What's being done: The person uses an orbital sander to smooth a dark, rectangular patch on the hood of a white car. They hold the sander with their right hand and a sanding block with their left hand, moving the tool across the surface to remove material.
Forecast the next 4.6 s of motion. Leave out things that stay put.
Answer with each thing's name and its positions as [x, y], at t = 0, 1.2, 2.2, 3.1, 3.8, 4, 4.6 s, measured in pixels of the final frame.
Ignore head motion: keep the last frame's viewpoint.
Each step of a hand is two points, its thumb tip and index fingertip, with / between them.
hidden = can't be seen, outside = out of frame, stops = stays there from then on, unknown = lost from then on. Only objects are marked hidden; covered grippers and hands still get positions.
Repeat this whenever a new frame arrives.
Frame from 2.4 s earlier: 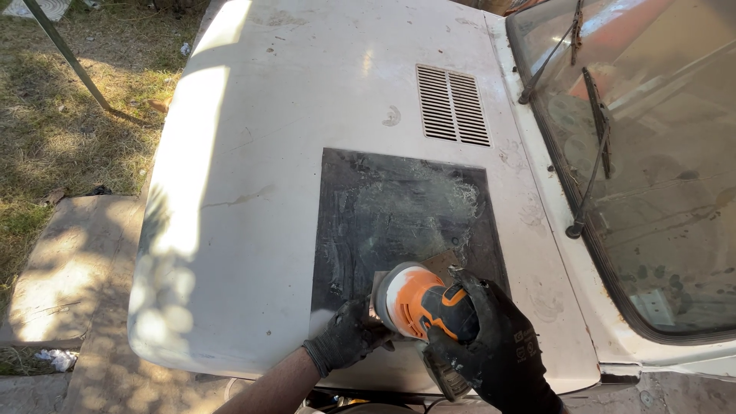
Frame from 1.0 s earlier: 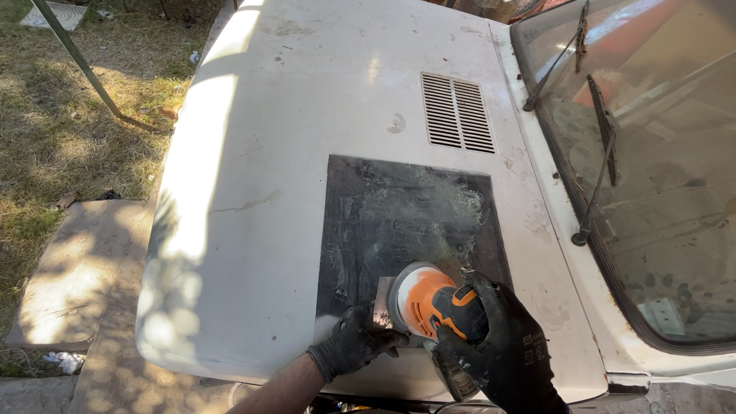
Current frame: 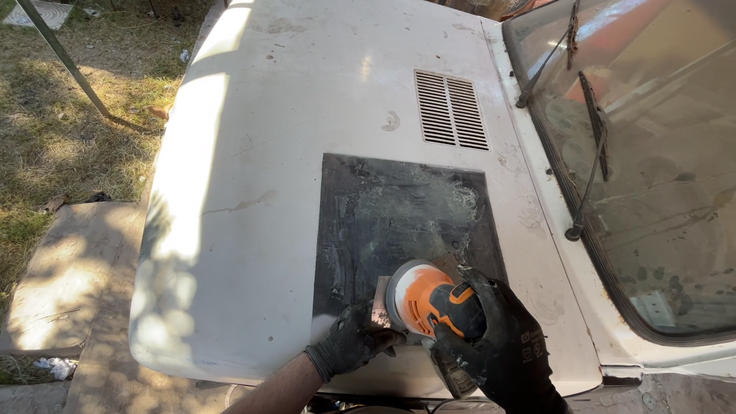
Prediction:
orange and black orbital sander: [439, 304] [432, 313] [429, 303] [429, 319] [428, 328] [429, 327] [422, 326]
left hand: [399, 335]/[401, 336] [398, 336]/[396, 316] [399, 333]/[399, 330] [397, 337]/[395, 309] [394, 334]/[398, 311] [393, 336]/[393, 316] [392, 340]/[396, 318]
right hand: [444, 326]/[466, 271] [443, 335]/[450, 281] [432, 328]/[455, 275] [434, 340]/[449, 285] [430, 345]/[449, 293] [430, 339]/[444, 288] [432, 343]/[437, 291]

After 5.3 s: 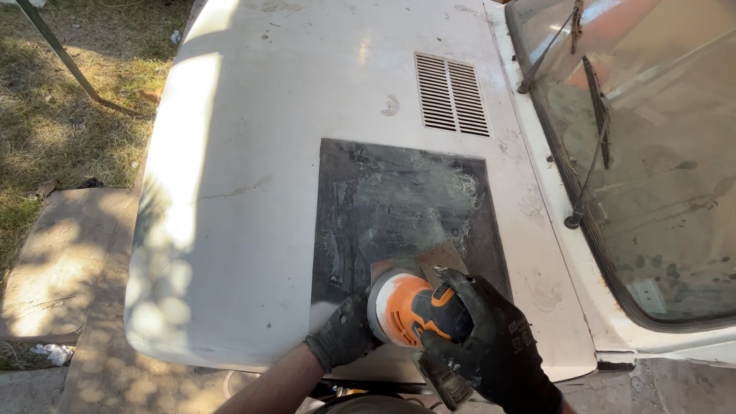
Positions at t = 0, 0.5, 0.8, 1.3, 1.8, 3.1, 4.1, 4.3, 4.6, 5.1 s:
left hand: [388, 329]/[390, 311] [396, 333]/[395, 315] [394, 324]/[395, 304] [394, 325]/[401, 292] [390, 318]/[395, 289] [389, 322]/[393, 305] [389, 326]/[390, 316] stops
right hand: [427, 332]/[436, 272] [434, 328]/[446, 270] [430, 324]/[449, 266] [432, 329]/[444, 268] [426, 327]/[442, 266] [430, 339]/[439, 274] [431, 336]/[448, 275] [434, 336]/[447, 275] [449, 327]/[440, 281] [429, 331]/[448, 275]

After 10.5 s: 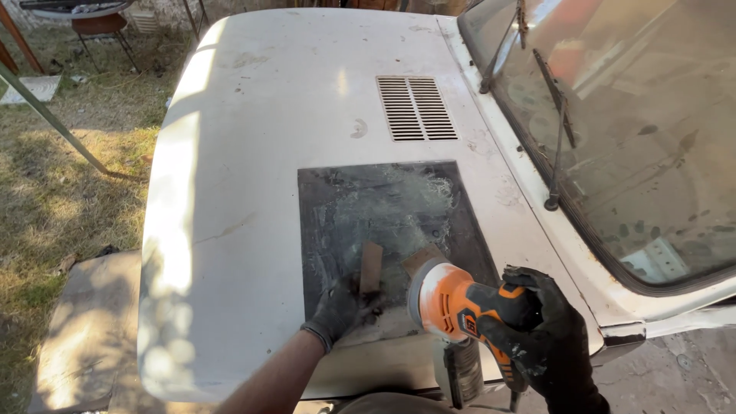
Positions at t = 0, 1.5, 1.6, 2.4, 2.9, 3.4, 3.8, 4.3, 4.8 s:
orange and black orbital sander: [467, 306] [413, 353] [413, 352] [487, 261] [471, 260] stops
narrow rectangular metal scraper blade: [370, 268] [346, 258] [346, 258] [348, 249] [352, 249] [367, 267] [356, 270] [386, 320] [399, 342]
left hand: [386, 293]/[383, 291] [357, 289]/[390, 321] [357, 291]/[389, 323] [371, 282]/[354, 263] [371, 281]/[353, 268] [369, 284]/[355, 270] [350, 294]/[338, 259] [368, 339]/[376, 321] [394, 335]/[387, 349]
right hand: [485, 326]/[511, 279] [432, 362]/[438, 303] [432, 360]/[438, 303] [483, 243]/[494, 217] [463, 246]/[477, 215] [458, 242]/[468, 209] [457, 242]/[470, 218] [459, 248]/[472, 216] [461, 247]/[473, 212]

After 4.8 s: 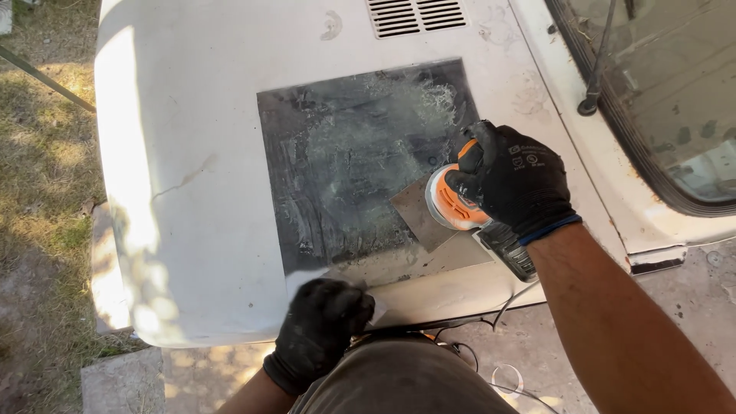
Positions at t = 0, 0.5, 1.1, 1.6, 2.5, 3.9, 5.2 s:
narrow rectangular metal scraper blade: [370, 308] [317, 254] [346, 265] [343, 247] [351, 206] [362, 209] [343, 203]
left hand: [370, 295]/[362, 309] [272, 210]/[345, 223] [306, 229]/[372, 199] [336, 219]/[330, 199] [339, 214]/[342, 209] [365, 228]/[366, 236] [356, 227]/[365, 226]
right hand: [456, 180]/[473, 132] [455, 178]/[464, 144] [453, 176]/[464, 141] [453, 175]/[466, 138] [445, 172]/[468, 133] [437, 167]/[468, 128] [446, 201]/[471, 128]

